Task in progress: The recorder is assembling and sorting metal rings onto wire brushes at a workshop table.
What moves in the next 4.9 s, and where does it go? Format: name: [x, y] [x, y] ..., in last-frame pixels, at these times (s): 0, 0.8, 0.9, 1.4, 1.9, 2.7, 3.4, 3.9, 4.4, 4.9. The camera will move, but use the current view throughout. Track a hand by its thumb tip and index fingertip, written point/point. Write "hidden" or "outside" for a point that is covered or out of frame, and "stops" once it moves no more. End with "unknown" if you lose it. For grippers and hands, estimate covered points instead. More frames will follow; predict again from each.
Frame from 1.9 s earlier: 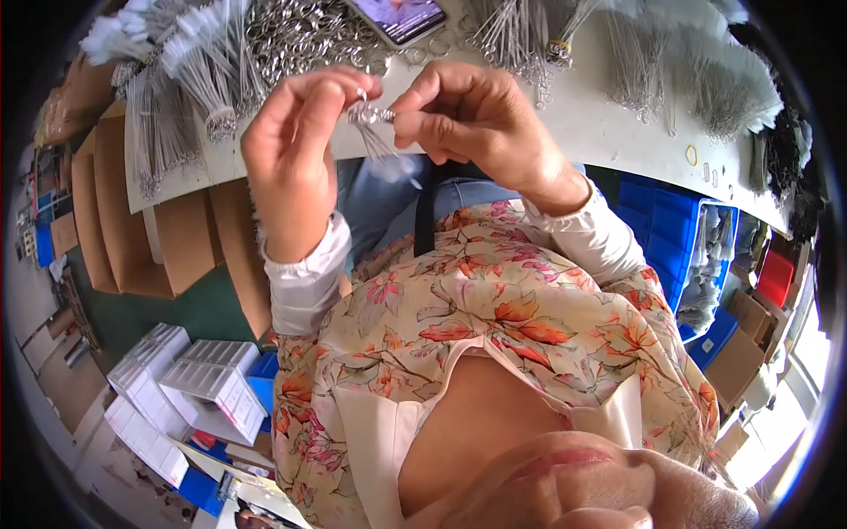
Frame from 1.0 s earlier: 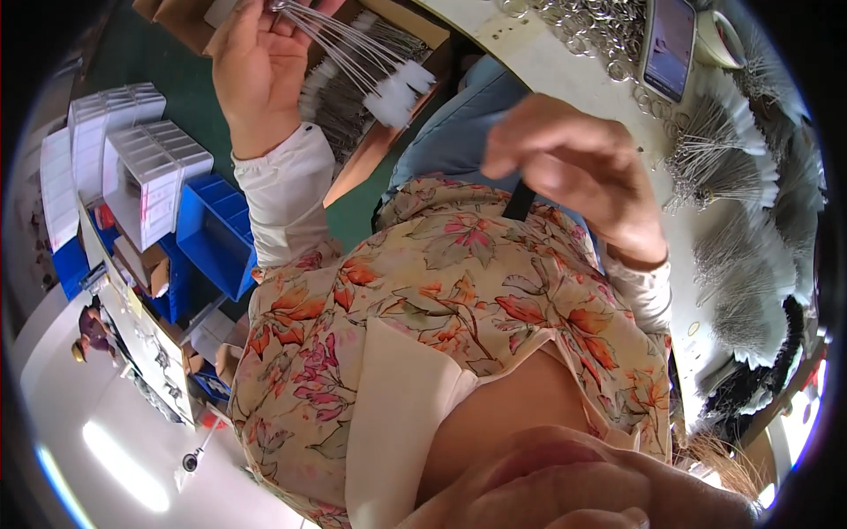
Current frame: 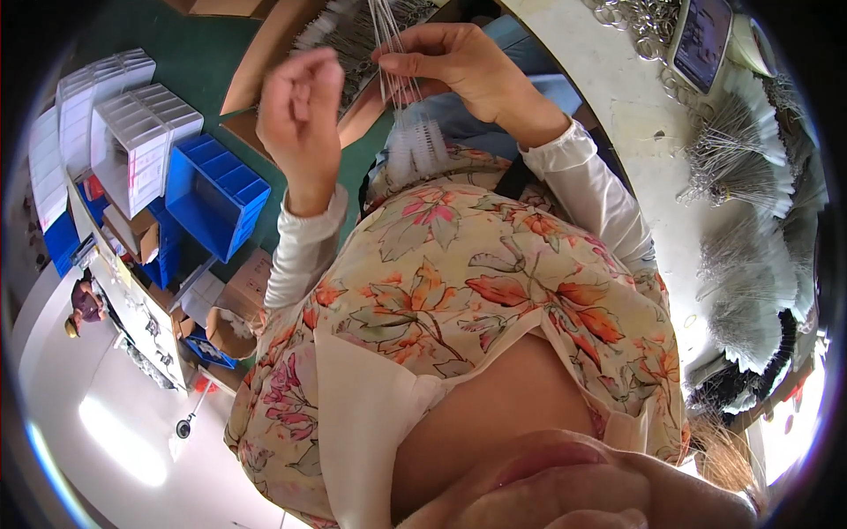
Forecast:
set of white wire brushes on a ring: [401, 82] [408, 101] [412, 96] [412, 98] [409, 102] [373, 68] [331, 55] hidden hidden hidden
left hand: [333, 69]/[333, 55] [381, 116]/[381, 112] [368, 115]/[373, 113] [387, 112]/[400, 113] [382, 95]/[388, 83] [330, 71]/[319, 57] [350, 72]/[356, 56] [478, 47]/[500, 30] [713, 413]/[718, 459] [758, 444]/[748, 480]
right hand: [384, 63]/[381, 62] [388, 77]/[389, 68] [396, 63]/[394, 60] [389, 46]/[386, 54] [379, 55]/[390, 58] [344, 31]/[361, 23] [455, 84]/[451, 78] [469, 58]/[460, 61] [498, 58]/[484, 59] [525, 132]/[510, 113]

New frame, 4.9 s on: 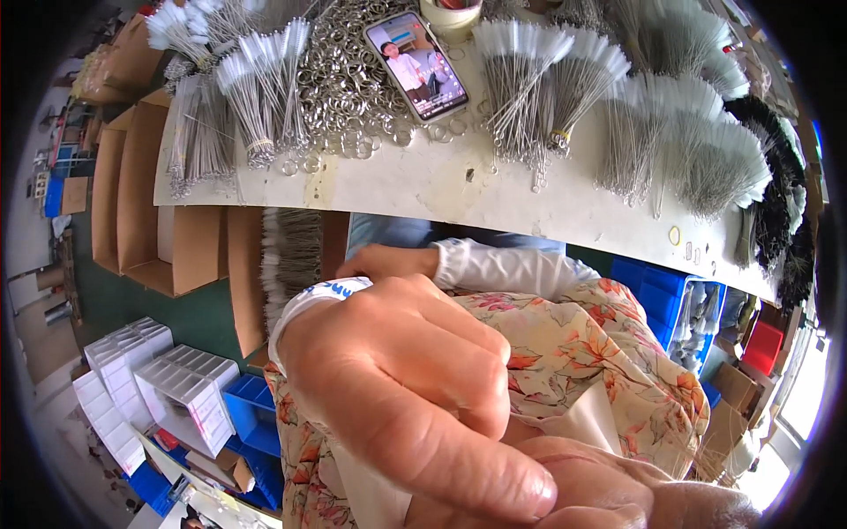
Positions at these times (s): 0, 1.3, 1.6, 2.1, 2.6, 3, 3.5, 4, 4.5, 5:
bunch of white-bristled wire brushes: hidden hidden hidden hidden outside hidden outside [203, 75] [267, 68] [291, 85]
left hand: [496, 445]/[513, 503] outside outside outside outside unknown
right hand: [350, 299]/[340, 292] [571, 65]/[561, 64] outside outside [661, 18]/[662, 21] [652, 7]/[655, 15] outside outside outside [618, 8]/[619, 8]

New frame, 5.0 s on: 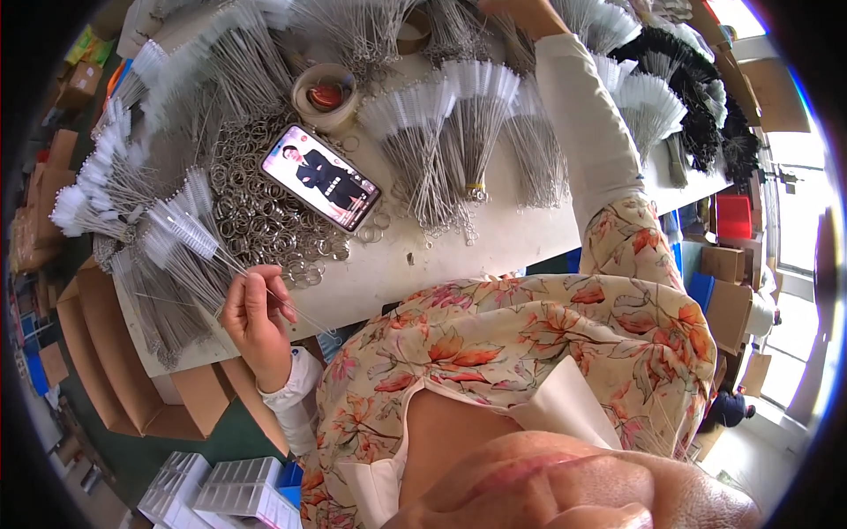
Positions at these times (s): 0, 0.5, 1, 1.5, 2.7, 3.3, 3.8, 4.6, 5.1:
bunch of white-bristled wire brushes: [236, 267] [299, 189] [400, 116] [403, 125] [456, 242] [418, 245] [422, 256] [449, 226] [396, 249]
metal split ring: hidden hidden hidden hidden [318, 258] [352, 229] [355, 249] [359, 271] [343, 255]
left hand: [252, 276]/[276, 273] [328, 203]/[347, 198] [404, 129]/[399, 112] [390, 239]/[359, 202] [322, 253]/[310, 259] [337, 242]/[343, 234] [347, 253]/[352, 236] [353, 274]/[361, 254] [349, 270]/[329, 241]
right hand: [490, 10]/[491, 9] outside/[541, 1] [421, 117]/[390, 109] [412, 147]/[392, 159] [413, 254]/[408, 252] [372, 266]/[364, 258] [379, 286]/[371, 277] [401, 289]/[382, 284] [375, 260]/[366, 262]

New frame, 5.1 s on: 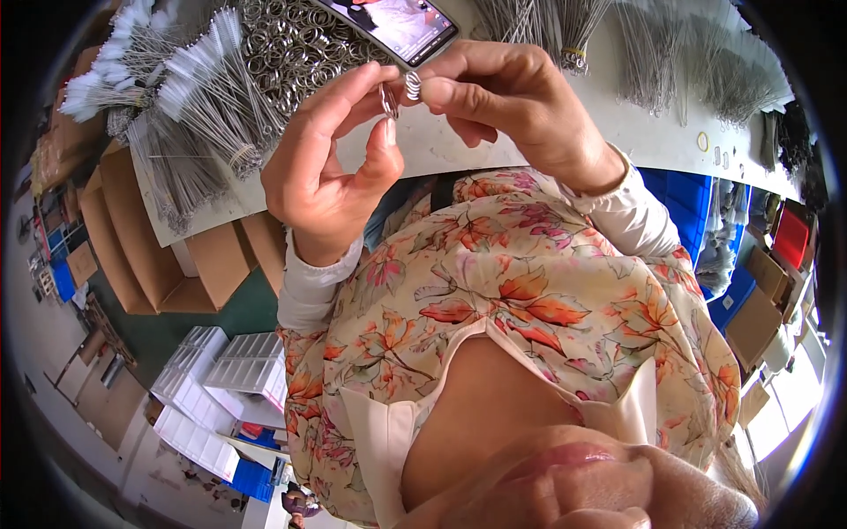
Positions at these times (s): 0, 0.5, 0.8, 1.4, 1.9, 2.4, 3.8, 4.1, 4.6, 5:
bunch of white-bristled wire brushes: [463, 99] [455, 102] [462, 112] [465, 127] [459, 120] [457, 121] [505, 129] stops
metal split ring: [388, 102] [400, 104] [409, 110] [409, 126] [406, 114] [399, 109] [409, 146] stops
bunch of white-bristled wire brushes: hidden hidden hidden hidden hidden hidden hidden hidden [156, 94] [200, 59]
left hand: [389, 113]/[365, 66] [394, 113]/[386, 74] [400, 120]/[392, 86] [406, 130]/[394, 98] [399, 128]/[394, 92] [391, 121]/[393, 86] [201, 83]/[198, 89] [232, 86]/[224, 89] [157, 95]/[161, 80] [207, 66]/[224, 48]
right hand: [431, 100]/[417, 104] [422, 104]/[410, 99] [425, 113]/[423, 117] [433, 132]/[432, 129] [428, 113]/[419, 108] [432, 133]/[429, 129] outside outside [688, 14]/[676, 15] [635, 16]/[640, 18]

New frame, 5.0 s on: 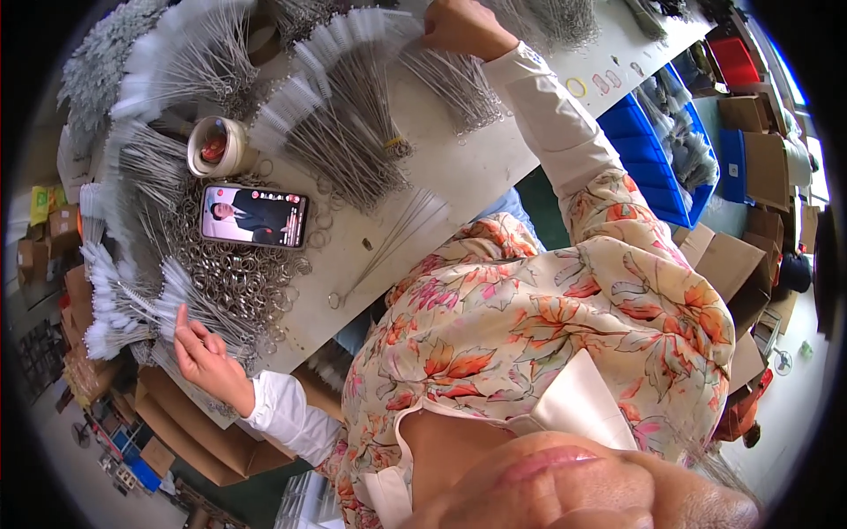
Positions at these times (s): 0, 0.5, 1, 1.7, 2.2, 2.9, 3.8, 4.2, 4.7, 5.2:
bunch of white-bristled wire brushes: [393, 242] [393, 242] [393, 242] [393, 242] [393, 242] [393, 242] [363, 258] [347, 270] [331, 274] [344, 270]
metal split ring: [333, 300] [333, 300] [333, 300] hidden hidden [335, 290] [306, 288] [287, 282] [278, 282] [289, 278]
bunch of white-bristled wire brushes: [172, 321] [176, 347] [228, 297] [366, 227] [409, 228] [532, 139] [385, 248] [358, 262] [321, 269] [335, 266]
left hand: [179, 326]/[181, 305] [179, 344]/[186, 320] [253, 298]/[252, 267] [351, 216]/[331, 202] [393, 277]/[351, 223] [337, 285]/[321, 284] [304, 295]/[304, 283] [295, 282]/[261, 261] [287, 278]/[248, 269] [297, 277]/[271, 265]
right hand: [431, 36]/[438, 30] outside outside [312, 121]/[292, 140] [384, 237]/[386, 237] [481, 158]/[482, 154] [347, 285]/[348, 281] [323, 268]/[331, 273] [282, 271]/[290, 267] [296, 272]/[305, 268]

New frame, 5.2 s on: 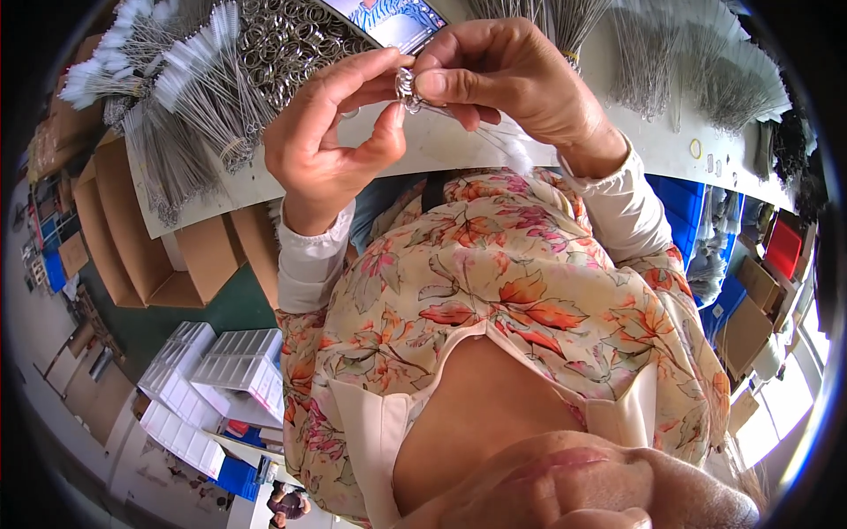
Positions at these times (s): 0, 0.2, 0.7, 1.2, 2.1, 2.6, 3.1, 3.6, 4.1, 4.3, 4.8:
bunch of white-bristled wire brushes: [470, 124] [469, 125] [480, 137] [472, 132] [485, 138] [479, 129] [472, 143] [471, 143] [468, 147] [469, 145] [461, 147]
metal split ring: [402, 85] [399, 91] [414, 108] [395, 87] [416, 92] [405, 83] [383, 107] [393, 106] [386, 111] [396, 110] [388, 113]
bunch of white-bristled wire brushes: [466, 112] [464, 114] [478, 129] [473, 125] [483, 128] [479, 125] [472, 133] [475, 133] [473, 137] [473, 133] [466, 136]
left hand: [395, 95]/[387, 57] [394, 102]/[381, 65] [402, 109]/[397, 80] [386, 101]/[386, 61] [405, 104]/[412, 67] [396, 95]/[394, 57] [369, 98]/[385, 89] [358, 102]/[386, 97] [359, 98]/[385, 89] [380, 98]/[405, 93] [368, 94]/[388, 95]
right hand: [419, 85]/[419, 91] [410, 88]/[411, 93] [431, 109]/[426, 105] [428, 95]/[419, 104] [433, 98]/[436, 100] [439, 103]/[430, 98] [432, 112]/[424, 104] [441, 109]/[429, 110] [438, 120]/[426, 120] [442, 113]/[430, 114] [437, 116]/[427, 120]

